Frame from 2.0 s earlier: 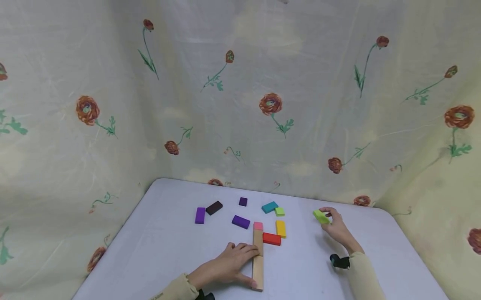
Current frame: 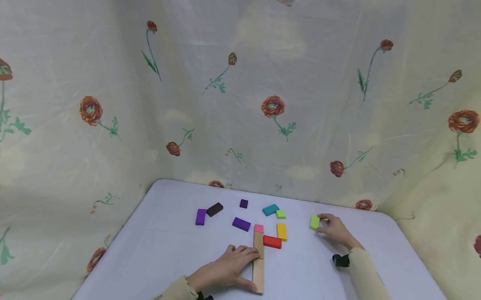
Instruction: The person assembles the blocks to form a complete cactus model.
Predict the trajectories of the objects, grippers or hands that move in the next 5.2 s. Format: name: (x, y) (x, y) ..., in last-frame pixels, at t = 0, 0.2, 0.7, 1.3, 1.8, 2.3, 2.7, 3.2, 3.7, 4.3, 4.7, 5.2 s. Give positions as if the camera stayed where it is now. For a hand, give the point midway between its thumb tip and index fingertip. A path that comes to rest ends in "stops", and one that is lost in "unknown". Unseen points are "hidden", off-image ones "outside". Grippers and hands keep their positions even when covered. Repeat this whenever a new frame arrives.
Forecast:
lime green rectangular block: (314, 223) (311, 223) (297, 218) (284, 214) stops
right hand: (317, 218) (314, 218) (299, 213) (287, 209) (284, 209) (284, 210) (285, 211) (285, 213) (286, 209) (291, 205) (290, 213) (287, 218)

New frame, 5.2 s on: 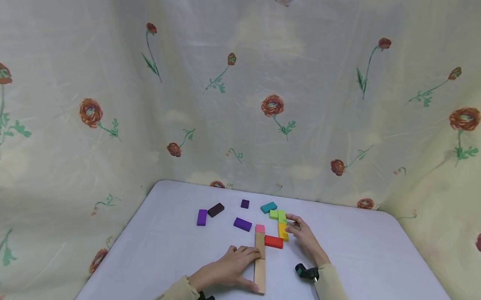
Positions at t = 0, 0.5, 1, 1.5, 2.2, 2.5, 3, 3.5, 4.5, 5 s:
purple rectangular block: (242, 224) (242, 224) (242, 224) (242, 224) (245, 223) (244, 223) (244, 219) (246, 218) (258, 216) (260, 217)
left hand: (266, 263) (266, 263) (267, 257) (251, 219) (248, 218) (249, 218) (249, 214) (251, 212) (262, 209) (263, 211)

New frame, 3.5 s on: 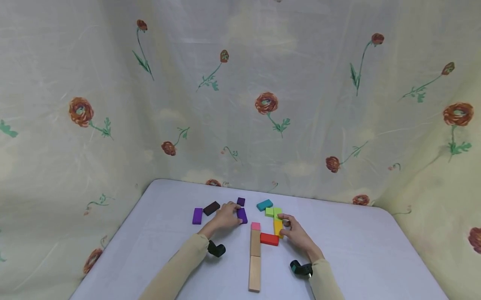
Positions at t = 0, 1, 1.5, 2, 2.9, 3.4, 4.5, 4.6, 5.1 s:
purple rectangular block: (242, 216) (254, 214) (256, 215) stops
left hand: (247, 210) (258, 207) (259, 209) (260, 210) (259, 212) (260, 213) (262, 199) (262, 197) (270, 195)

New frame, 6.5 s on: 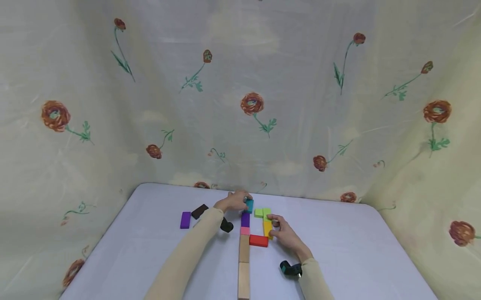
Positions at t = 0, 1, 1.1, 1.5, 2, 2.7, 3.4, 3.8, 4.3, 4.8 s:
small lime green square block: (259, 212) (259, 212) (259, 212) (259, 212) (259, 212) (259, 212) (259, 212) (259, 212) (259, 212) (253, 201)
left hand: (255, 200) (253, 200) (253, 200) (252, 201) (252, 202) (253, 199) (263, 207) (263, 209) (263, 208) (256, 198)

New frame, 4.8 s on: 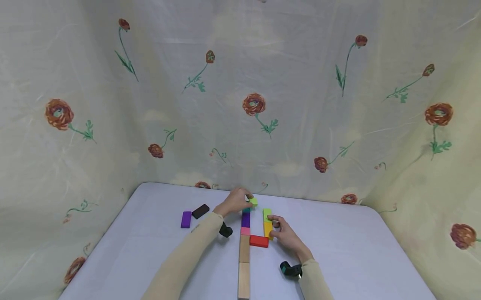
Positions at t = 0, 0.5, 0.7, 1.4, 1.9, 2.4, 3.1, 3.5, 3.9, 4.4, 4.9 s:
small lime green square block: (253, 202) (241, 195) (239, 196) (240, 196) (247, 197) stops
left hand: (257, 198) (245, 192) (243, 193) (244, 195) (249, 196) (249, 198) (249, 198) (240, 206) (229, 229) (209, 216) (197, 214)

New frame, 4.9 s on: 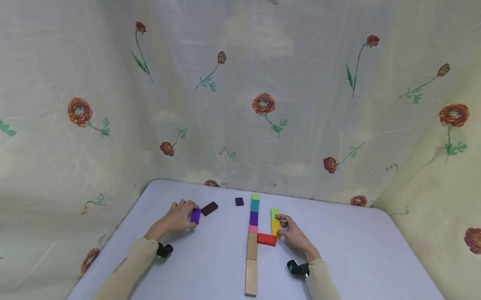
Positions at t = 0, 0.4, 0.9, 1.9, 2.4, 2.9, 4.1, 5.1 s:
purple rectangular block: (195, 216) (196, 216) (197, 218) (196, 221) (197, 222) (215, 224) (242, 222) (242, 221)
left hand: (205, 212) (205, 212) (205, 215) (201, 212) (203, 216) (219, 218) (244, 216) (245, 214)

